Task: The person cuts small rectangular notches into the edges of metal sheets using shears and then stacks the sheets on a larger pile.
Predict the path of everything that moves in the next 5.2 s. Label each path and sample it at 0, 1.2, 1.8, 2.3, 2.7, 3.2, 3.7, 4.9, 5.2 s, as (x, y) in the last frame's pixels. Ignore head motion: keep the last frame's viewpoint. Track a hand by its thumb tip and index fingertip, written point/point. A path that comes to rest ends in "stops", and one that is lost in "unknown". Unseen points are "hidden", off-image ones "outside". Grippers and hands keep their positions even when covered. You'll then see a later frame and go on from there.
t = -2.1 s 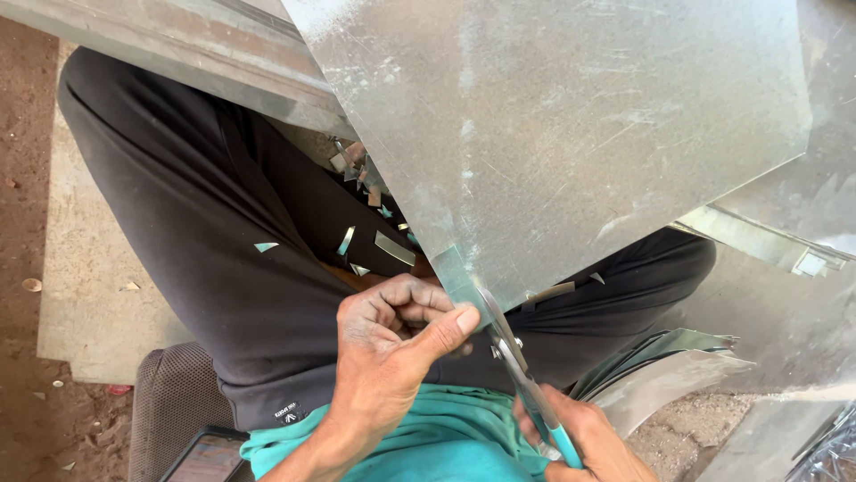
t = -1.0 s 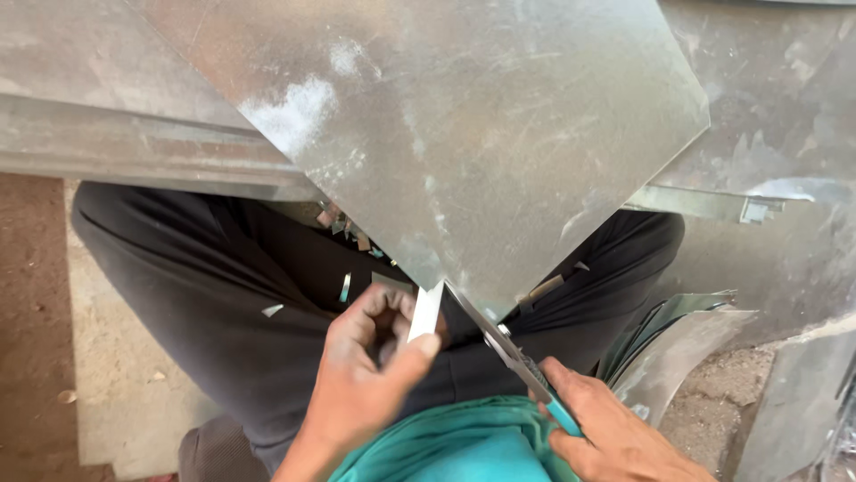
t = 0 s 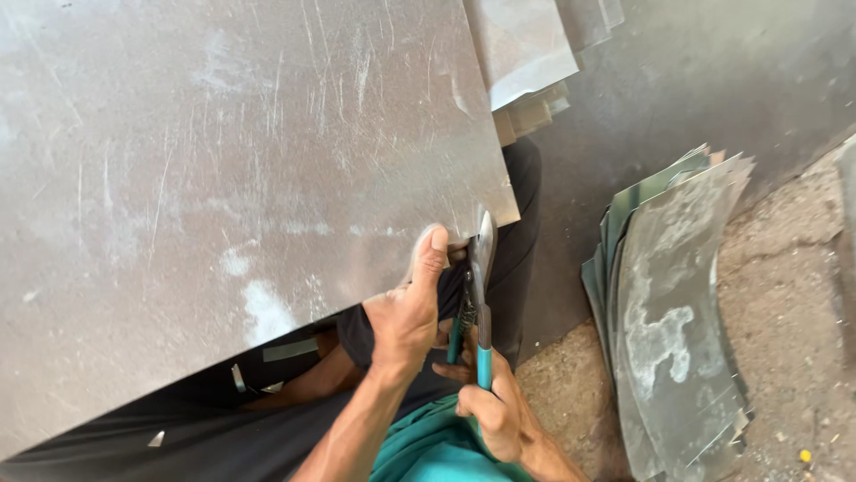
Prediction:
teal-handled metal shears: (477, 305) (477, 356) (465, 323) (461, 327) (467, 348) (486, 347) (488, 322) (454, 297) (419, 299)
curved galvanized metal sheet with white patch: (227, 167) (126, 183) (143, 198) (133, 206) outside outside outside outside outside
left hand: (441, 240)/(435, 233) (350, 256)/(347, 241) (398, 268)/(397, 255) (396, 268)/(404, 258) (305, 349)/(280, 292) (257, 399)/(220, 437) (238, 311)/(228, 320) (251, 349)/(257, 320) (239, 345)/(215, 321)
right hand: (463, 394)/(438, 329) (509, 426)/(485, 370) (482, 424)/(464, 339) (470, 404)/(466, 394) (502, 401)/(491, 386) (521, 390)/(509, 380) (529, 376)/(517, 360) (514, 346)/(492, 321) (496, 345)/(462, 311)

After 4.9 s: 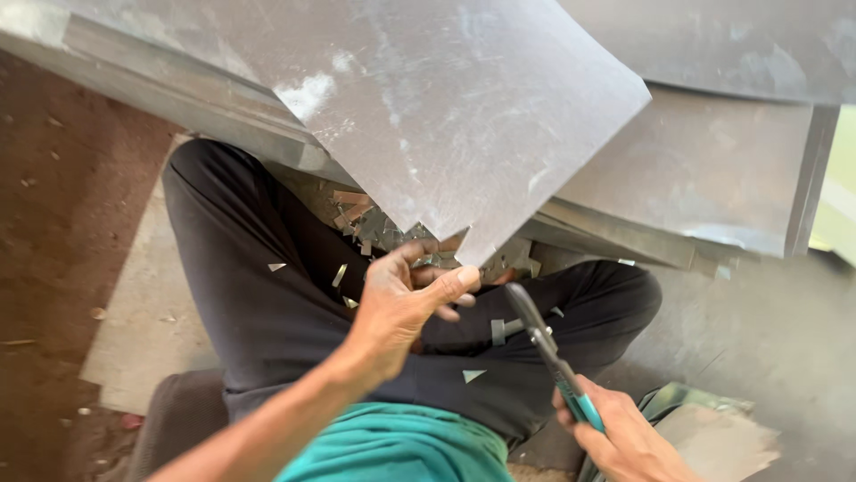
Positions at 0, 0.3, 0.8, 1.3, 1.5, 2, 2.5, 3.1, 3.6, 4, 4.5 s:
teal-handled metal shears: (552, 359) (541, 339) (542, 337) (521, 379) (549, 374) (430, 346) (410, 338) (526, 365) (548, 400) (530, 406) (565, 391)
curved galvanized metal sheet with white patch: (435, 87) (439, 87) (445, 96) (487, 72) (482, 50) (461, 88) (408, 97) (484, 138) (537, 178) (522, 183) (540, 133)
left hand: (471, 281)/(462, 262) (462, 272)/(429, 239) (470, 286)/(428, 266) (493, 214)/(496, 238) (479, 282)/(482, 257) (325, 257)/(329, 243) (322, 263)/(322, 235) (468, 274)/(472, 276) (565, 324)/(555, 316) (549, 334)/(541, 325) (544, 307)/(548, 279)
right hand: (582, 434)/(572, 400) (599, 420)/(566, 374) (593, 403)/(590, 393) (545, 406)/(537, 391) (541, 409)/(533, 398) (455, 428)/(430, 396) (441, 405)/(417, 358) (529, 455)/(503, 422) outside/(526, 398) (515, 479)/(510, 436) (554, 454)/(565, 452)

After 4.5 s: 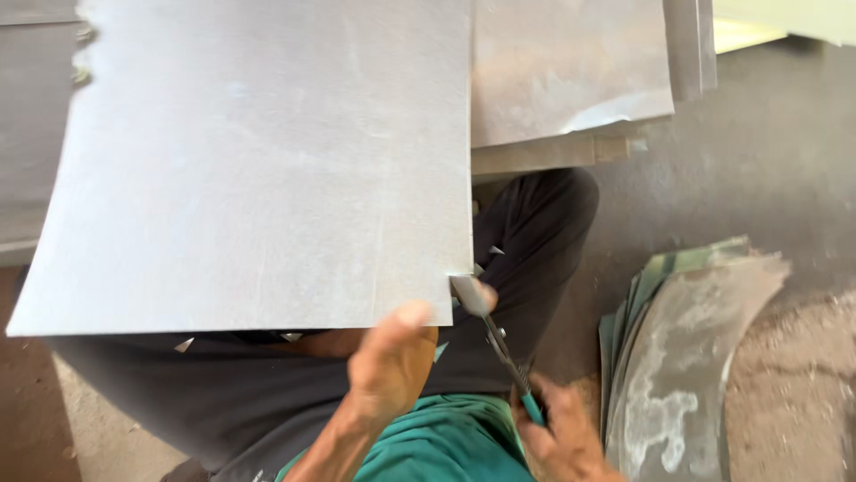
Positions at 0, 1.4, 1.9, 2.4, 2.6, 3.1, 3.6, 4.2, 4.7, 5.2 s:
teal-handled metal shears: (506, 355) (544, 357) (511, 395) (377, 399) (335, 423) (340, 424) (507, 386) (471, 398) (467, 393) (442, 406)
curved galvanized metal sheet with white patch: (274, 141) (386, 169) (312, 197) (111, 220) (100, 233) (110, 243) (196, 223) (207, 215) (218, 216) (310, 188)
left hand: (405, 309)/(411, 269) (531, 302)/(532, 295) (437, 322)/(433, 301) (158, 451)/(117, 375) (155, 466)/(124, 391) (160, 471)/(163, 405) (356, 433)/(380, 379) (358, 391)/(348, 401) (202, 420)/(193, 377) (259, 401)/(268, 369)
right hand: (515, 423)/(520, 420) (545, 429)/(536, 414) (520, 465)/(508, 446) (421, 471)/(378, 434) outside outside/(376, 480) (532, 458)/(529, 394) (505, 459)/(494, 428) (508, 456)/(500, 432) outside/(450, 434)

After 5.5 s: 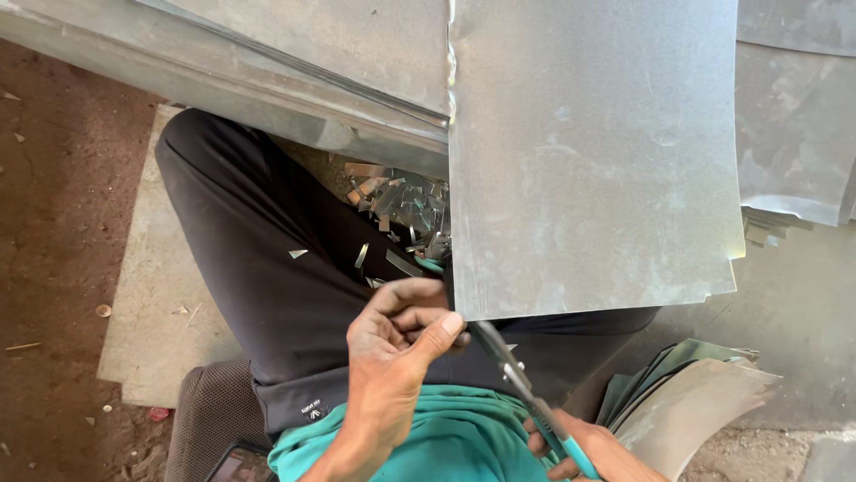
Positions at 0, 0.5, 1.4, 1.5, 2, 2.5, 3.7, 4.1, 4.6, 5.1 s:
teal-handled metal shears: (524, 391) (522, 381) (501, 378) (501, 378) (501, 378) (514, 395) (493, 378) (517, 371) (549, 393) (568, 430)
curved galvanized metal sheet with white patch: (595, 141) (610, 153) (630, 141) (633, 178) (712, 471) (747, 469) stops
left hand: (456, 319)/(450, 286) (463, 326)/(411, 310) (614, 360)/(590, 315) (584, 324)/(566, 312) outside (565, 370)/(570, 348) (430, 282)/(434, 263) (519, 340)/(532, 359) (573, 403)/(565, 446) (601, 445)/(599, 470)
right hand: (552, 435)/(533, 421) (586, 463)/(551, 417) (730, 358)/(725, 332) (771, 428)/(768, 415) outside (579, 437)/(588, 414) (543, 458)/(547, 397) (558, 447)/(563, 433) (587, 430)/(578, 429) (577, 396)/(563, 382)

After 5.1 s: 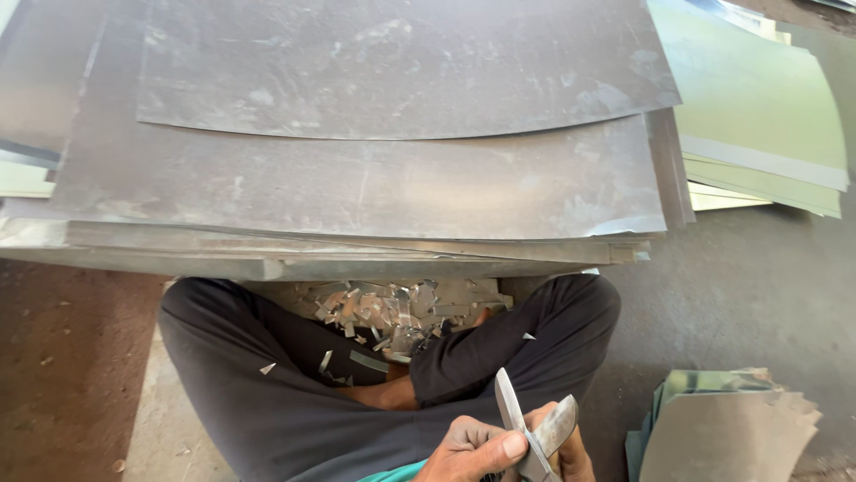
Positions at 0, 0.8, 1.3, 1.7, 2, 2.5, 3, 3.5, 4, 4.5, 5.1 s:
teal-handled metal shears: (538, 458) (497, 373) (512, 374) (501, 372) (533, 356) (429, 334) (398, 343) (403, 330) (529, 423) (497, 383) (484, 360)
curved galvanized metal sheet: (401, 64) (401, 64) (401, 64) (411, 77) (306, 122) (236, 197) (221, 207) (233, 181) (270, 134) (396, 165) (414, 176)
left hand: (509, 434)/(522, 465) (315, 212)/(337, 199) (193, 87)/(202, 95) (313, 180)/(286, 160) (281, 275)/(259, 277) (269, 308)/(274, 298) (255, 364)/(240, 362) (253, 347)/(233, 351) (281, 251)/(299, 289) (366, 281)/(375, 280) (377, 278)/(384, 287)
right hand: (538, 419)/(528, 411) (484, 442)/(465, 435) (493, 444)/(487, 429) (497, 448)/(482, 424) (507, 419)/(493, 395) (470, 371)/(429, 357) (429, 356)/(394, 345) (433, 332)/(430, 331) (544, 453)/(541, 450) (508, 449)/(485, 414) (504, 405)/(500, 399)

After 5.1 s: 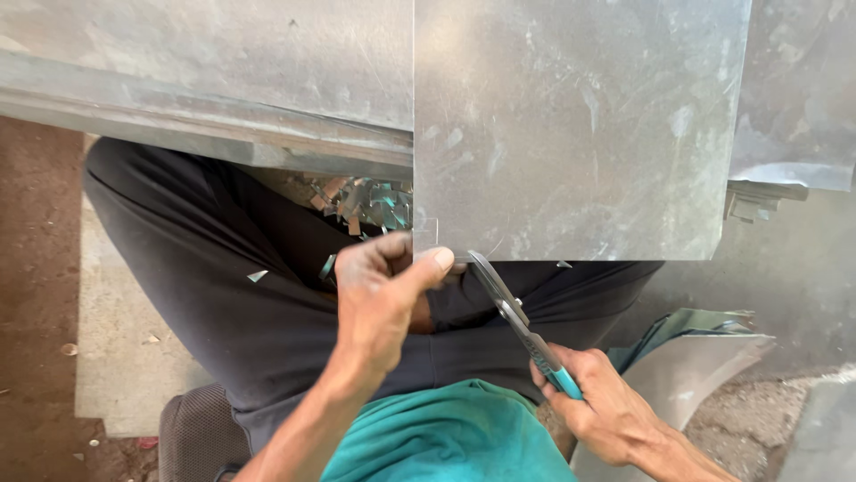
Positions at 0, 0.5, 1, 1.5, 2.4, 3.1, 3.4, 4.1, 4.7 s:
teal-handled metal shears: (522, 328) (558, 374) (600, 383) (611, 362) (509, 350) (520, 347) (516, 347) (600, 363) (603, 360)
curved galvanized metal sheet: (575, 114) (552, 127) (539, 123) (541, 138) (480, 107) (473, 112) (462, 100) (510, 106) (531, 99)
left hand: (445, 241)/(446, 249) (466, 232)/(460, 277) (652, 285)/(648, 280) (651, 280)/(645, 272) (461, 286)/(443, 234) (464, 297)/(454, 254) (447, 296)/(431, 266) (616, 288)/(611, 274) (614, 287)/(608, 276)
right hand: (555, 397)/(548, 387) (586, 440)/(561, 411) (574, 437)/(562, 391) (584, 419)/(577, 414) (573, 432)/(531, 371) (553, 418)/(552, 402) (550, 416)/(548, 387) (561, 424)/(558, 356) (592, 411)/(598, 392)

